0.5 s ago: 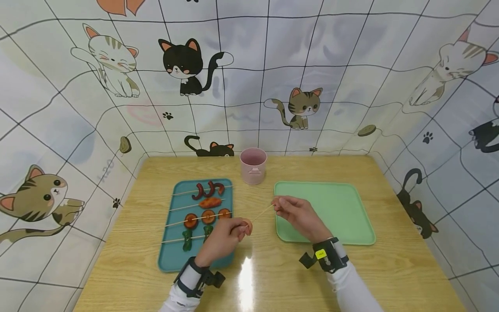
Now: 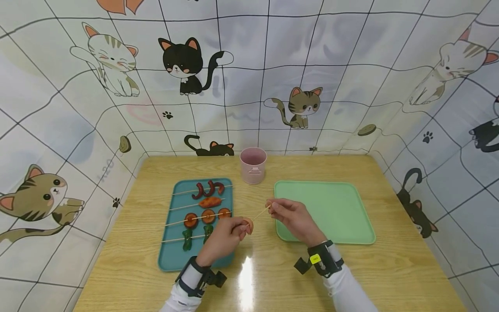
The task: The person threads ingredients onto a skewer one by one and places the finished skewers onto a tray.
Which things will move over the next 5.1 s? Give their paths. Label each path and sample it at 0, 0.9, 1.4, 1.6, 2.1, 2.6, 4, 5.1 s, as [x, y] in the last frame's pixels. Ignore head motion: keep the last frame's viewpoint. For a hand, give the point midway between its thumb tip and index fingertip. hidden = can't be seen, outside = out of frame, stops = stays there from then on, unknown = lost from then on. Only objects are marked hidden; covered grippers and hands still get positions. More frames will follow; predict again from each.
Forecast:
wooden skewer with shrimp: [257, 216] [259, 220] [253, 218] [251, 217] [247, 214] [244, 214] [252, 215] [253, 218]
small orange shrimp piece: [269, 205] [258, 221] [252, 218] [249, 217] [245, 215] [243, 214] [249, 217] [251, 220]
small orange shrimp piece: hidden [301, 224] [301, 224] [300, 224] [299, 224] [298, 223] [269, 201] [264, 211]
left hand: [250, 230] [251, 233] [248, 231] [245, 229] [241, 226] [239, 226] [243, 229] [245, 231]
right hand: [272, 204] [262, 222] [259, 218] [269, 211] [289, 211] [299, 224] [273, 198] [266, 207]

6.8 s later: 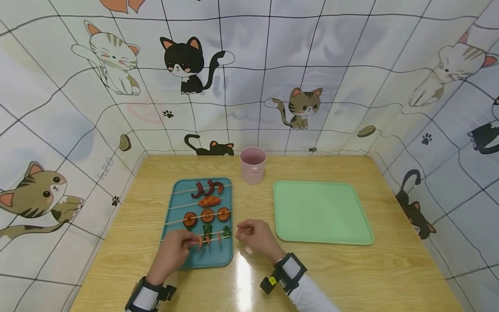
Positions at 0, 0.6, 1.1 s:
wooden skewer with shrimp: [213, 239] [210, 252] [209, 251]
small orange shrimp piece: [210, 240] [206, 252] [205, 252]
small orange shrimp piece: [221, 237] [217, 251] [216, 250]
left hand: [199, 243] [194, 255] [197, 256]
right hand: [240, 232] [234, 243] [234, 244]

